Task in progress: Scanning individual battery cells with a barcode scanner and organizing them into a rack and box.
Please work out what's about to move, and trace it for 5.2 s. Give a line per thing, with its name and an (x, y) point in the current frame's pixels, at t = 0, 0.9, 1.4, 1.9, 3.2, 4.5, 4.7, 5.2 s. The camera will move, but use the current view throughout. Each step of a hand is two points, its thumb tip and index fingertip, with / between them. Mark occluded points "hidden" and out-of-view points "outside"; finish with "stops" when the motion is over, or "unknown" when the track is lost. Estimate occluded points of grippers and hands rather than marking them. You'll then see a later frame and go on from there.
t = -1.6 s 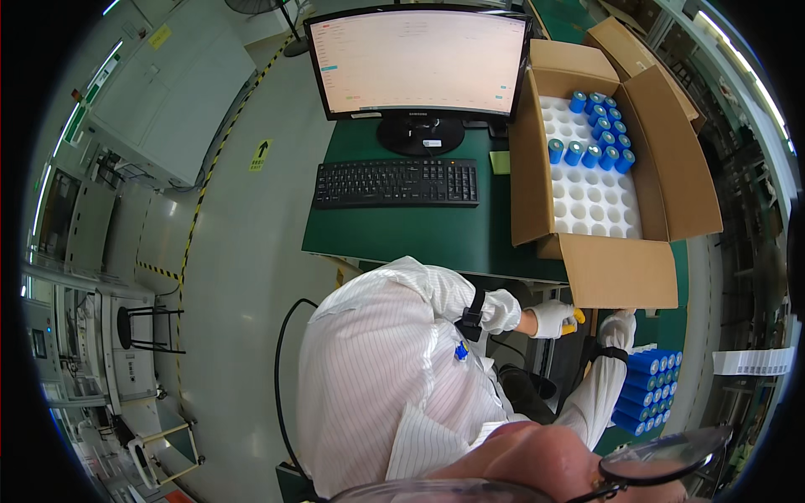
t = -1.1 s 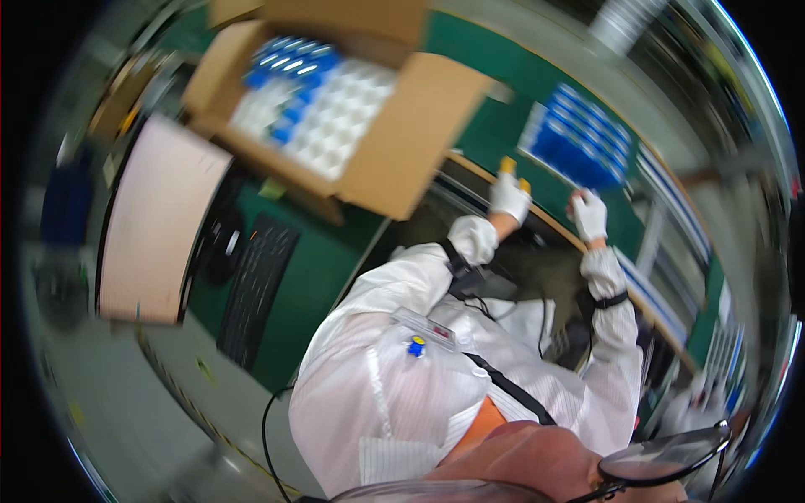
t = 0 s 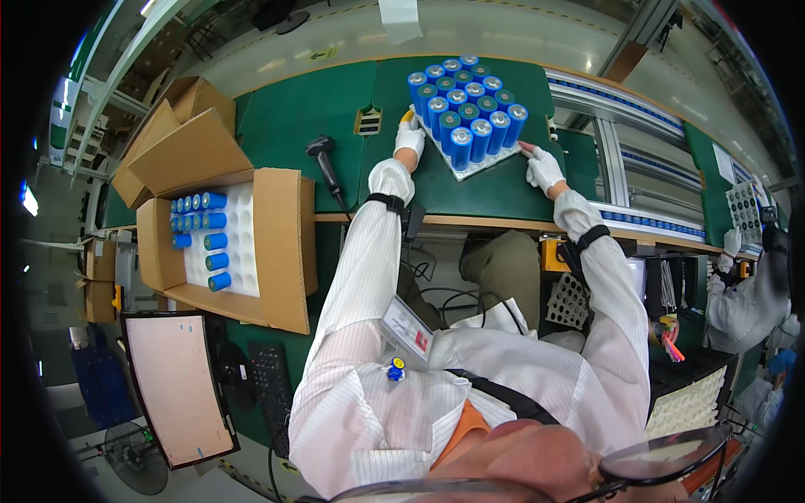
small barcode label: hidden hidden hidden hidden outside (461, 162) (473, 177) (474, 162)
left hand: (419, 131)/(413, 108) (426, 175)/(421, 155) (442, 176)/(430, 156) (443, 175)/(431, 156) outside (448, 154)/(453, 139) (447, 170)/(456, 156) (434, 168)/(412, 144)
right hand: (530, 161)/(518, 141) (508, 12)/(506, 9) outside outside outside (484, 162)/(481, 142) (483, 185)/(490, 173) (476, 171)/(478, 169)

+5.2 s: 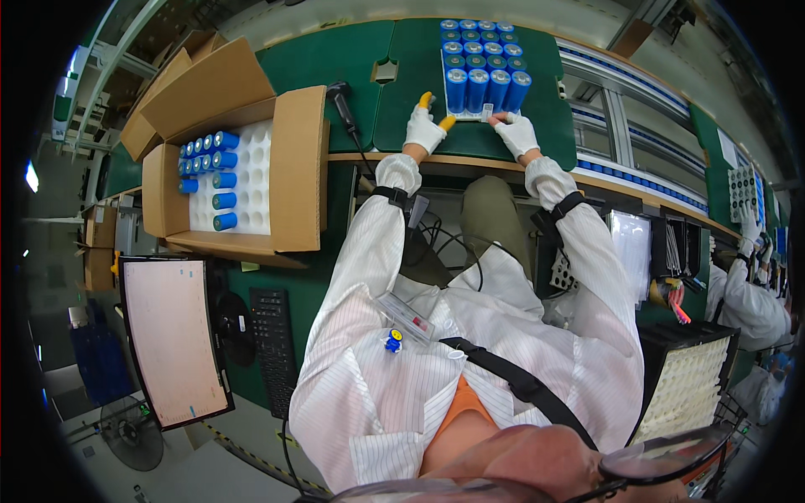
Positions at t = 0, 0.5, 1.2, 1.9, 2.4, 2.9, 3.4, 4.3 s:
small barcode label: (487, 112) (476, 109) (476, 109) (476, 107) (476, 106) (476, 107) (470, 107) hidden
left hand: (448, 116)/(428, 93) (472, 118)/(430, 80) (477, 111)/(434, 79) (478, 110)/(438, 78) (472, 121)/(432, 85) (438, 103)/(420, 87) (454, 120)/(425, 90) (445, 117)/(430, 92)
right hand: (488, 121)/(490, 120) (479, 118)/(482, 117) (478, 116)/(480, 115) (479, 117)/(483, 116) (473, 104)/(484, 111) (470, 110)/(484, 117) (505, 117)/(512, 126) (514, 64)/(507, 60)

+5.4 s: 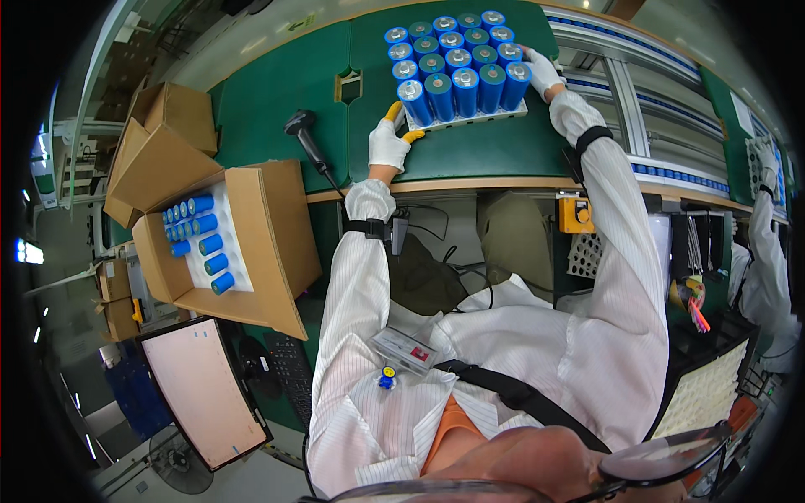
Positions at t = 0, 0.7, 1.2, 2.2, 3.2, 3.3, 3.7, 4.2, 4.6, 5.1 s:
white rack of blue battery cells: (458, 70) (458, 66) (443, 74) (446, 50) (465, 75) (474, 76) stops
paper form in clear sleeve: hidden hidden hidden hidden hidden hidden (653, 269) (693, 313) (658, 305) (611, 155)
left hand: (422, 131)/(399, 103) (447, 144)/(415, 102) (431, 136)/(405, 106) (400, 102)/(389, 84) (418, 115)/(399, 99) (402, 123)/(389, 108) (405, 114)/(381, 101) (526, 237)/(534, 192) (539, 206)/(536, 185) (435, 132)/(430, 124)
right hand: (521, 64)/(511, 47) (538, 106)/(525, 87) (526, 126)/(507, 112) (511, 41)/(503, 39) (544, 131)/(534, 120) (563, 163)/(560, 155) (619, 296)/(639, 289) (620, 286)/(620, 278) (593, 271)/(628, 249) (617, 159)/(611, 157)

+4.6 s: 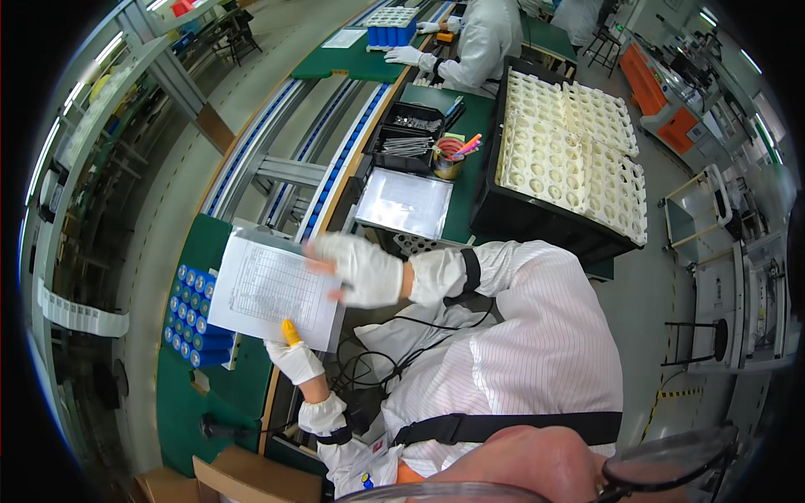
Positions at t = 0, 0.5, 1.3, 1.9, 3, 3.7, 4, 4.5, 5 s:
paper form in clear sleeve: (277, 289) (255, 259) (220, 266) (220, 257) (231, 281) stops
open cardboard box with foam insert and cells: (252, 488) (252, 488) (252, 488) (252, 488) (252, 488) (252, 488) outside stops
black barcode scanner: (218, 429) (218, 429) (218, 429) (218, 429) (218, 429) (218, 429) (218, 429) (220, 407) (221, 379)
left hand: (285, 320)/(276, 314) (249, 354)/(243, 354) (243, 356)/(244, 363) (245, 355)/(244, 358) (241, 356)/(234, 360) (289, 470)/(265, 480) (293, 498)/outside outside outside
right hand: (330, 296)/(310, 266) (301, 222)/(301, 225) (262, 262)/(252, 245) (258, 281)/(255, 271) (287, 245)/(291, 236) (346, 246)/(355, 235) (287, 287)/(287, 280) (245, 409)/(223, 389) (242, 379)/(222, 363)

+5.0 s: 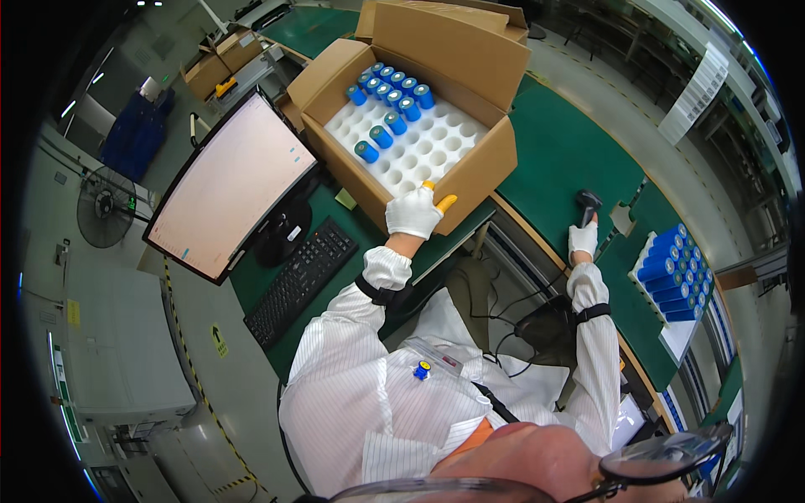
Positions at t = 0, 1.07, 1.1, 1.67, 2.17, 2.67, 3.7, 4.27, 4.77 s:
open cardboard box with foam insert and cells: (405, 128) (401, 127) (402, 127) (401, 127) (410, 123) (399, 120) (409, 136) (424, 145) (464, 117)
black barcode scanner: (587, 207) (610, 219) (611, 219) (610, 217) (614, 227) stops
brown cardboard box with loose flaps: (459, 18) (459, 18) (459, 18) (459, 18) (503, 52) (391, 20) (361, 32) stops
left hand: (454, 199)/(429, 191) (440, 184)/(419, 180) (441, 184)/(419, 181) (436, 186)/(418, 185) (442, 194)/(425, 187) (437, 197)/(420, 190) (381, 182)/(366, 166) (399, 188)/(378, 167) (413, 111)/(412, 100)
right hand: (575, 226)/(595, 212) (593, 224)/(613, 222) (593, 224)/(613, 222) (586, 208)/(616, 203) (536, 99)/(554, 97) (519, 130)/(519, 125) (482, 120)/(489, 118) (517, 146)/(527, 146) (525, 160)/(540, 141)

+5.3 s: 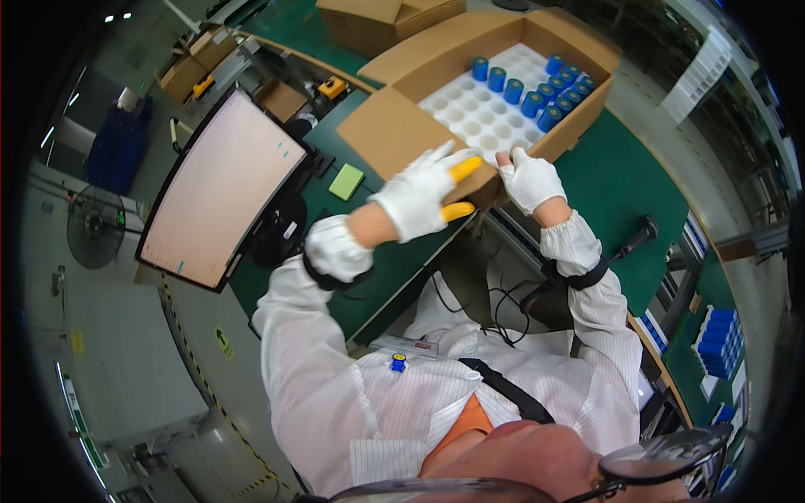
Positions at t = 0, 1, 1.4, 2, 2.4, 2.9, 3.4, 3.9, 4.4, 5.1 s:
open cardboard box with foam insert and cells: (497, 107) (505, 97) (492, 107) (487, 117) (432, 105) (411, 109) (441, 113) stops
left hand: (464, 200)/(473, 158) (450, 126)/(433, 107) (492, 150)/(484, 131) (459, 157)/(447, 115) (395, 138)/(366, 119) (367, 136)/(362, 129) (507, 221)/(507, 189) (635, 354)/(649, 353) (633, 369)/(643, 375) (617, 411)/(636, 409)
right hand: (504, 159)/(515, 164) (568, 145)/(567, 128) (614, 129)/(630, 118) (566, 156)/(575, 165) (479, 169)/(514, 161) (440, 177)/(487, 161) (651, 279)/(659, 260) outside outside unknown

